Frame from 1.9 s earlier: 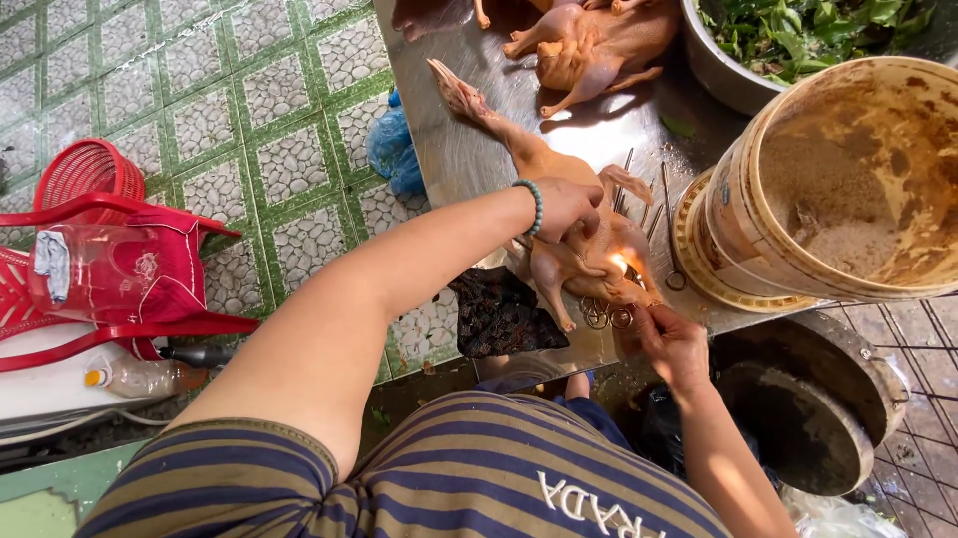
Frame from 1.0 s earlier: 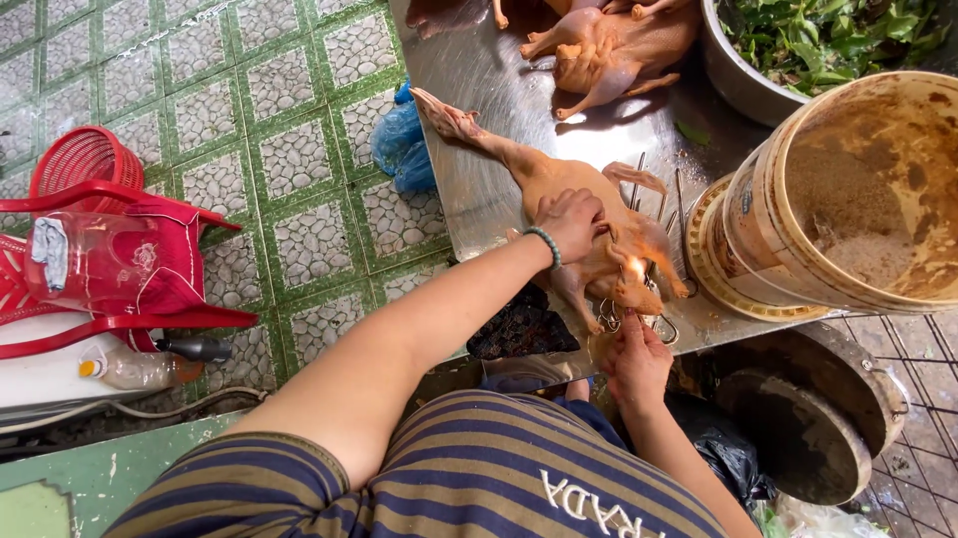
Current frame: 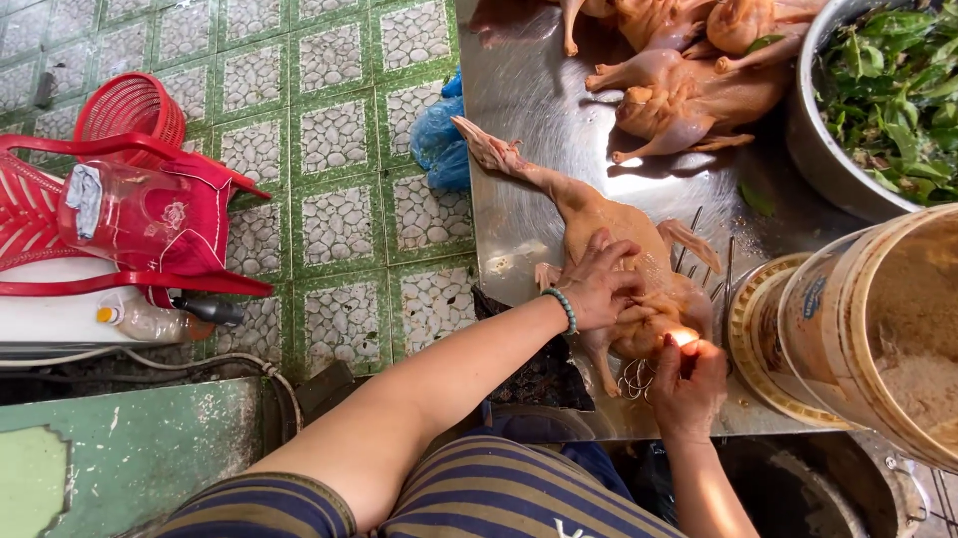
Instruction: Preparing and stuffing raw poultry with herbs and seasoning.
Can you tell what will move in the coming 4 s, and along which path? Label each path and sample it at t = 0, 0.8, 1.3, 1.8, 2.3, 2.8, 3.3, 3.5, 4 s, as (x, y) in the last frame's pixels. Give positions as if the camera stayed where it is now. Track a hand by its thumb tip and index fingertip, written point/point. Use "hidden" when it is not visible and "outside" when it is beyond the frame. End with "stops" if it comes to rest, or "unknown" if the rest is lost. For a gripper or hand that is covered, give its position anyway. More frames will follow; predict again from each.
whole raw duck with long neck: (614, 257) (606, 271) (599, 268) (582, 276) (578, 275) (582, 275) (583, 276) (587, 277) (547, 250)
left hand: (631, 308)/(638, 293) (580, 191)/(571, 208) (570, 209)/(575, 204) (567, 215)/(572, 206) (567, 210)/(572, 207) (570, 210)/(575, 207) (574, 210)/(578, 206) (578, 217)/(583, 209) (518, 191)/(522, 183)
right hand: (667, 341)/(687, 348) (619, 315)/(631, 308) (615, 318)/(627, 310) (589, 226)/(595, 219) (594, 212)/(597, 217) (586, 216)/(591, 216) (598, 214)/(599, 214) (590, 216)/(596, 219) (584, 225)/(599, 222)

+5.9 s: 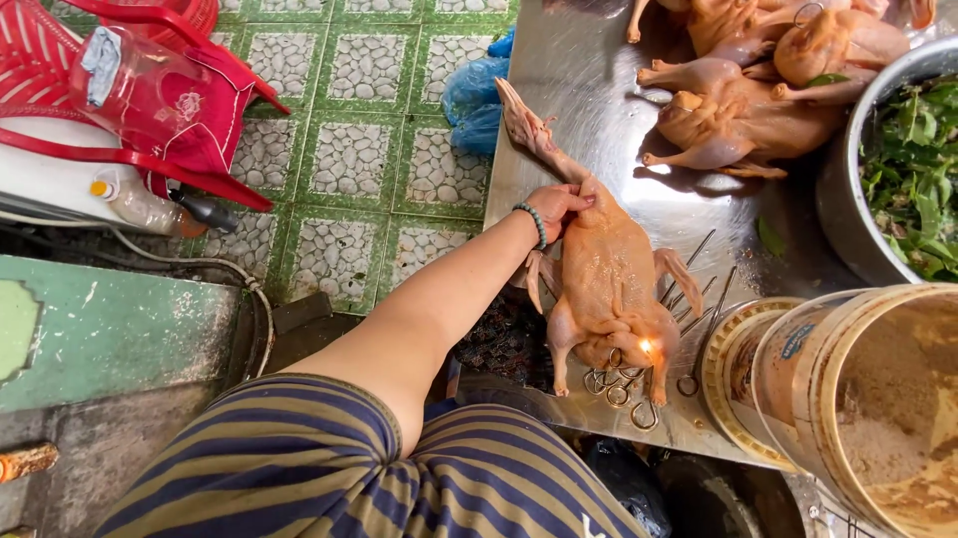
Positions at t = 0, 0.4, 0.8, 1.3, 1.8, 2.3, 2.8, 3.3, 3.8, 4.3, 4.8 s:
whole raw duck with long neck: (606, 269) (611, 274) (610, 276) (598, 286) (599, 277) (590, 283) (597, 281) (597, 282) (591, 290) stops
large knife with black handle: hidden hidden (720, 233) (601, 221) (633, 248) (608, 237) (633, 248) (635, 249) (606, 240) (617, 241) (613, 250)
left hand: (592, 201)/(597, 194) (593, 202)/(598, 196) (596, 210)/(602, 203) (586, 212)/(593, 202) (591, 211)/(596, 201) (585, 220)/(592, 206) stops

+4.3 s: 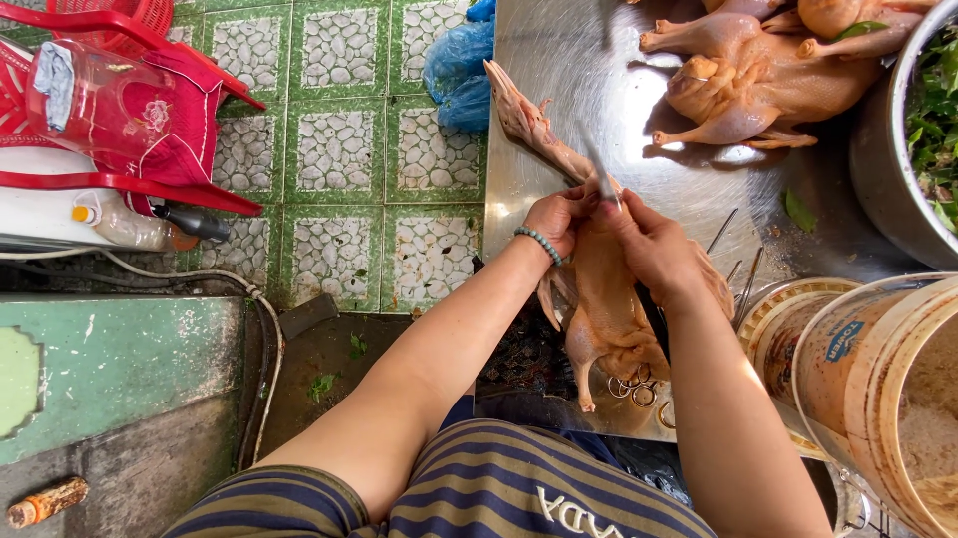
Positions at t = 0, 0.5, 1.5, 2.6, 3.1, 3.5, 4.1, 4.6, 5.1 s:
large knife with black handle: (627, 232) (623, 241) (646, 250) (625, 246) (632, 259) (662, 252) (668, 252) (681, 269) (622, 271)
left hand: (593, 196)/(600, 185) (595, 201)/(600, 187) (597, 200)/(593, 185) (588, 217)/(602, 195) (592, 217)/(603, 197) (591, 214)/(600, 196) (590, 215)/(596, 196) (612, 214)/(603, 205) (599, 209)/(601, 202)
right hand: (610, 209)/(621, 200) (605, 202)/(619, 190) (644, 200)/(625, 213) (600, 215)/(624, 202) (608, 217)/(617, 211) (653, 197)/(641, 217) (666, 195)/(649, 217) (707, 215)/(656, 227) (610, 226)/(624, 215)

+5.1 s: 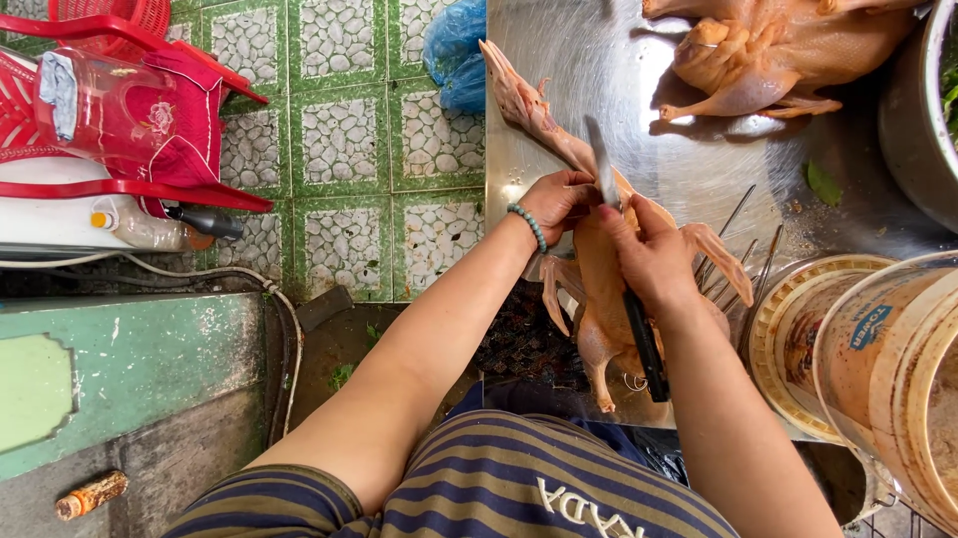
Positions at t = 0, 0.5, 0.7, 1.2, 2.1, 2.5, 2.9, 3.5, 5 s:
large knife with black handle: (624, 257) (637, 262) (638, 260) (632, 253) (618, 246) (617, 248) (621, 246) (619, 251) (663, 252)
right hand: (609, 212)/(624, 198) (637, 193)/(634, 202) (638, 197)/(633, 203) (628, 196)/(619, 201) (590, 229)/(637, 186) (591, 226)/(632, 190) (594, 220)/(627, 191) (599, 220)/(626, 193) (676, 192)/(643, 198)

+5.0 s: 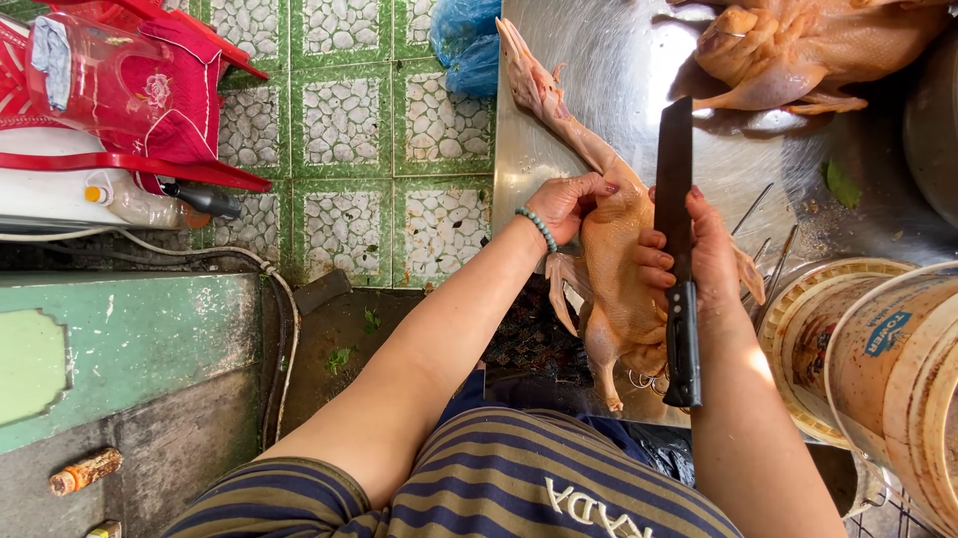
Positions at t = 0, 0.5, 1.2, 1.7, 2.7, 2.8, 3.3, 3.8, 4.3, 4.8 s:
whole raw duck with long neck: (618, 257) (607, 272) (606, 269) (611, 260) (625, 258) (625, 258) (609, 269) (606, 282) (607, 283) (617, 263)
large knife with black handle: (675, 251) (624, 247) (630, 244) (648, 245) (704, 270) (698, 271) (631, 257) (622, 249) (622, 250) (660, 253)
right hand: (692, 190)/(656, 194) (595, 218)/(644, 181) (608, 213)/(635, 189) (643, 190)/(629, 197) (734, 221)/(685, 218) (723, 219)/(676, 215) (611, 221)/(639, 194) (587, 228)/(646, 185) (589, 230)/(632, 191) (655, 200)/(647, 210)

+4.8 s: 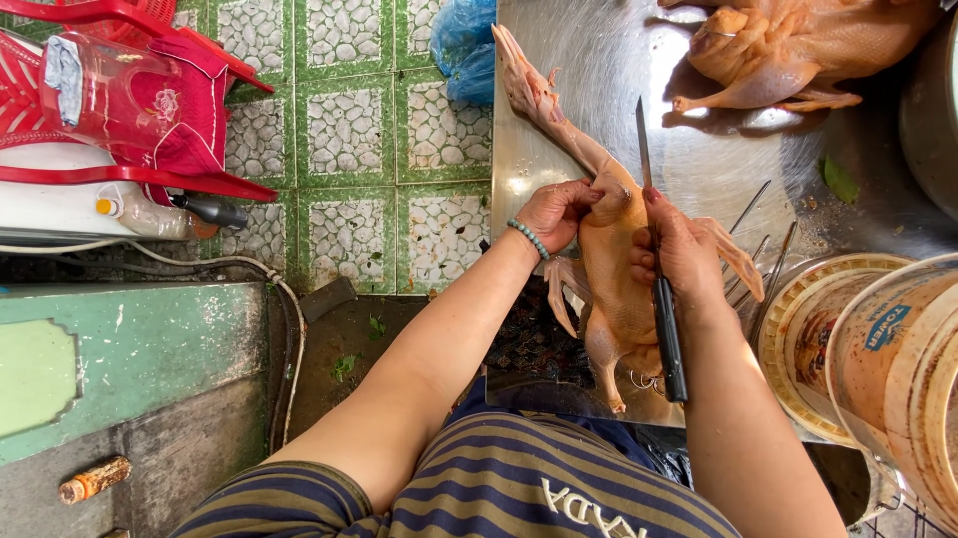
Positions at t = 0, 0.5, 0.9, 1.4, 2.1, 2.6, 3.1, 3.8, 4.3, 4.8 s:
whole raw duck with long neck: (617, 262) (603, 277) (604, 276) (604, 274) (625, 256) (627, 248) (627, 240) (628, 240) (575, 210) (567, 215)
large knife with black handle: (657, 250) (616, 247) (617, 246) (616, 244) (715, 262) (706, 265) (690, 260) (721, 298) outside outside
left hand: (590, 190)/(598, 187) (583, 179)/(598, 183) (585, 181)/(600, 184) (584, 181)/(599, 182) (585, 184)/(588, 185) (600, 184)/(594, 166) (594, 193)/(591, 165) (599, 176)/(590, 156) (536, 145)/(538, 133) (520, 143)/(520, 141)
right hand: (650, 196)/(644, 207) (584, 229)/(633, 188) (585, 229)/(634, 189) (587, 227)/(629, 187) (746, 210)/(688, 208) (744, 218)/(680, 214) (721, 218)/(673, 210) (695, 304)/(679, 285) outside outside

